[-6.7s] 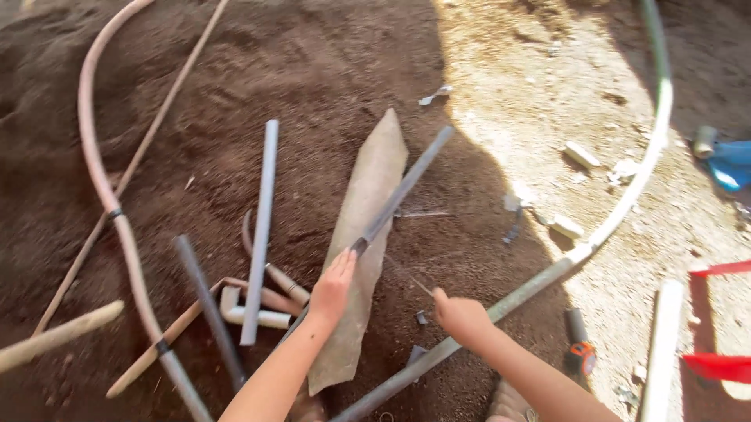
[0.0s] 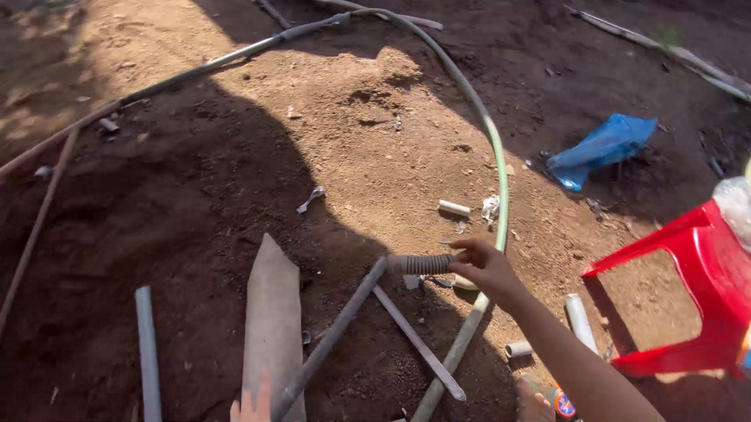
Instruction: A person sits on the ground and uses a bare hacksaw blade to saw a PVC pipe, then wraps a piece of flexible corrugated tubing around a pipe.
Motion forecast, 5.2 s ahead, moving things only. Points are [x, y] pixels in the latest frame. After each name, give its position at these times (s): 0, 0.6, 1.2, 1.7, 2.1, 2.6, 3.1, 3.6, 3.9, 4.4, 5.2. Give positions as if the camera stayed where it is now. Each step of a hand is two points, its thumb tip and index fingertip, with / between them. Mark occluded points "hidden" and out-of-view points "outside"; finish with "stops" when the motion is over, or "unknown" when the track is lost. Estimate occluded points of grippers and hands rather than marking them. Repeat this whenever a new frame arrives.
dark gray PVC pipe: [323, 346] outside outside outside outside outside outside outside outside outside outside
corrugated flexible tubing piece: [422, 265] outside outside outside outside outside outside outside outside outside outside
left hand: [302, 416]/[265, 362] outside outside outside outside outside outside outside outside outside outside
right hand: [450, 270]/[449, 246] outside/[281, 394] outside outside outside outside/[315, 421] outside/[359, 415] outside outside outside outside

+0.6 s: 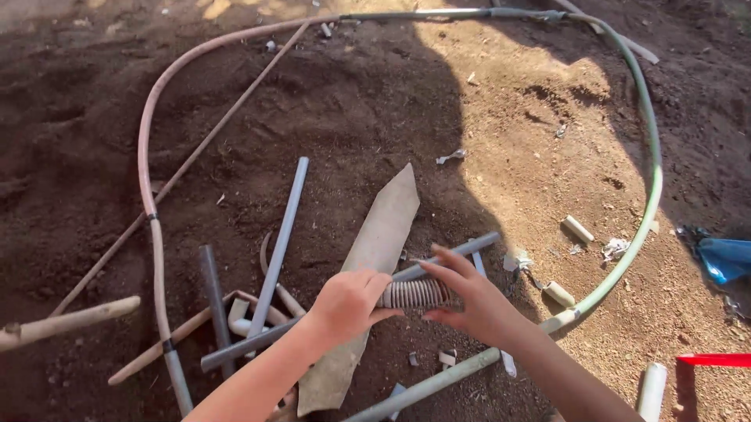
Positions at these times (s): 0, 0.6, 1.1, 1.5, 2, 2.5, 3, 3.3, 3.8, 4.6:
dark gray PVC pipe: [397, 279] [397, 279] [397, 279] [397, 279] [397, 279] [397, 279] [397, 279] [397, 279] [358, 298] [330, 302]
corrugated flexible tubing piece: [413, 294] [378, 300] [367, 317] [341, 307] [271, 296] [151, 371] [159, 386] [162, 392] [176, 377] [120, 325]
left hand: [398, 308]/[385, 285] [377, 312]/[365, 316] [370, 334]/[372, 287] [351, 291]/[352, 299] [274, 279]/[254, 278] [130, 369]/[136, 368] [136, 389]/[146, 383] [138, 397]/[149, 393] [166, 370]/[172, 373] [119, 325]/[132, 311]
right hand: [430, 315]/[423, 261] [383, 312]/[390, 283] [362, 336]/[361, 301] [400, 303]/[398, 304] [412, 328]/[405, 310] [434, 345]/[430, 331] [425, 355]/[422, 341] [426, 355]/[422, 340] [359, 327]/[342, 305] [317, 307]/[305, 280]

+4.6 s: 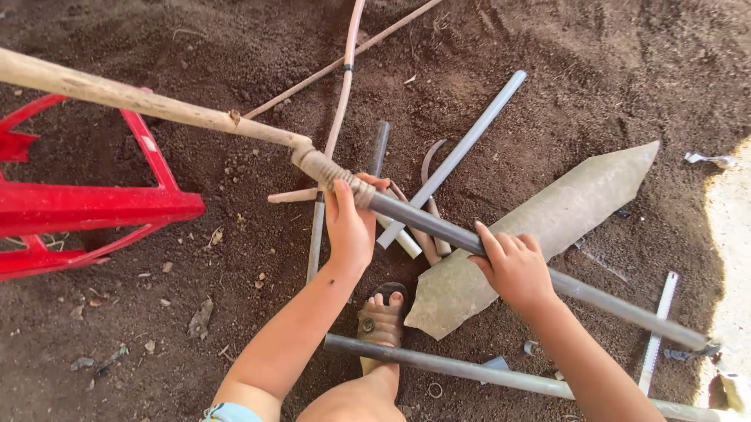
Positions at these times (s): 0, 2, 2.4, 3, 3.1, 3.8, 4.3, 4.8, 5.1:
dark gray PVC pipe: [552, 279] [540, 303] [532, 325] [620, 284] [608, 276] [681, 119] stops
corrugated flexible tubing piece: [333, 176] hidden hidden [342, 254] [321, 251] [322, 261] [277, 250] [294, 266] [299, 265]
long gray pipe joined to green hose: [516, 380] [516, 380] [516, 380] [516, 380] [516, 380] [546, 346] [545, 338] [556, 343] [559, 351]
right hand: [473, 255]/[478, 224] [471, 307]/[478, 289] [475, 332]/[484, 319] [517, 307]/[524, 277] [465, 344]/[471, 322] [469, 338]/[465, 304] [468, 324]/[463, 290] [461, 325]/[459, 296] [466, 337]/[466, 311]

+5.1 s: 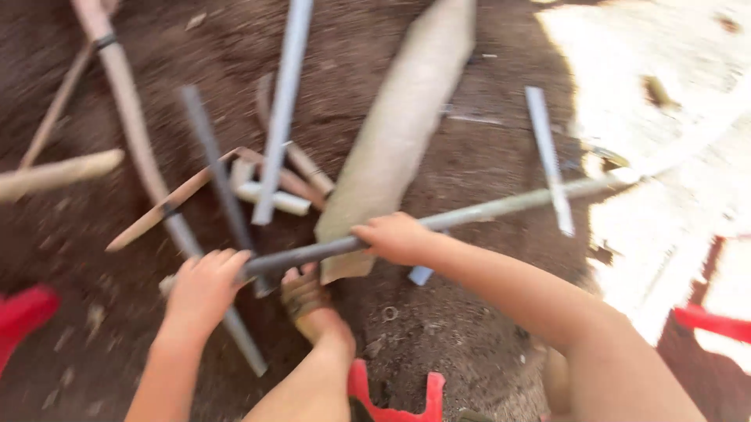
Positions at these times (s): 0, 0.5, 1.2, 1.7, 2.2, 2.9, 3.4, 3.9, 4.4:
corrugated flexible tubing piece: [170, 285] [193, 292] [181, 240] [184, 264] [180, 258] hidden hidden [169, 272] [172, 295]
long gray pipe joined to green hose: [452, 219] [455, 232] [441, 201] [440, 205] [436, 204] [425, 202] [421, 215] [439, 214] [409, 232]
short light gray pipe piece: [639, 257] [639, 257] [639, 257] [639, 257] [639, 257] [639, 257] [584, 253] [522, 247] [453, 241]
left hand: [239, 287]/[246, 255] [267, 280]/[252, 276] [247, 235]/[244, 223] [264, 251]/[250, 244] [253, 253]/[242, 245] [244, 255]/[238, 238] [248, 270]/[233, 239] [261, 260]/[244, 240] [368, 271]/[352, 223]
right hand: [369, 254]/[359, 232] [380, 257]/[378, 248] [573, 221]/[580, 212] [552, 231]/[555, 230] [547, 227]/[552, 232] [549, 228]/[548, 225] [629, 251]/[635, 239] [608, 261]/[609, 258] [465, 225]/[467, 170]

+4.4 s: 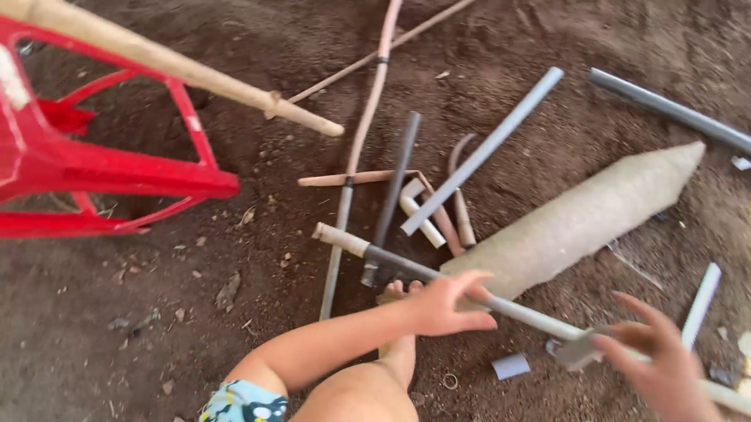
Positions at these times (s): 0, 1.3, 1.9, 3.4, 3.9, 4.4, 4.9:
corrugated flexible tubing piece: [341, 239] [339, 240] [339, 237] [344, 243] [351, 256] [351, 260] [348, 271]
long gray pipe joined to green hose: [528, 316] [497, 304] [512, 307] [525, 326] [519, 325] [532, 338] [535, 340]
short light gray pipe piece: [578, 349] [297, 220] [299, 223] [322, 227] [334, 239] [330, 240] [312, 250]
left hand: [489, 319]/[492, 275] [295, 222]/[282, 203] [304, 222]/[289, 207] [319, 213]/[319, 212] [334, 225]/[330, 220] [307, 208]/[316, 196] [272, 220]/[299, 235]
right hand: [593, 346]/[622, 298] [345, 253]/[352, 235] [347, 251]/[354, 232] [337, 256]/[350, 243] [336, 269]/[345, 255] [337, 272]/[346, 253] [366, 290]/[371, 264]

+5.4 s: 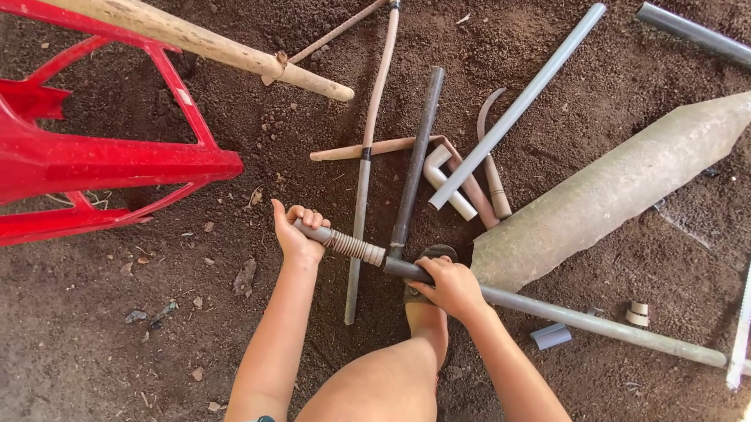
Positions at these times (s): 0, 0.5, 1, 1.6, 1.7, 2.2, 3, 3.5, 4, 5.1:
bare hacksaw blade: [740, 328] [740, 328] [740, 328] [740, 328] [740, 328] [740, 328] outside outside outside outside
corrugated flexible tubing piece: [356, 247] [370, 255] [374, 258] [417, 96] [390, 121] [374, 176] [389, 162] [411, 120] [434, 74] [413, 55]
long gray pipe joined to green hose: [581, 320] [590, 323] [597, 322] [631, 219] [629, 228] [595, 252] [595, 245] [586, 263] [612, 196] [598, 166]
short light gray pipe piece: [312, 231] [330, 237] [331, 240] [380, 58] [356, 95] [338, 155] [361, 140] hidden hidden [392, 28]
left hand: [271, 197]/[297, 215] [289, 201]/[316, 222] [293, 221]/[327, 224] [324, 224]/[358, 222] [324, 227]/[359, 224] [386, 222]/[408, 231] [478, 221]/[483, 201] [472, 238]/[463, 227] [530, 163]/[521, 151] [513, 136]/[523, 111]
right hand: [413, 285]/[418, 263] [412, 285]/[416, 262] [413, 283]/[415, 261] [471, 143]/[479, 131] [475, 140]/[477, 138] [576, 201]/[586, 194] outside outside outside outside

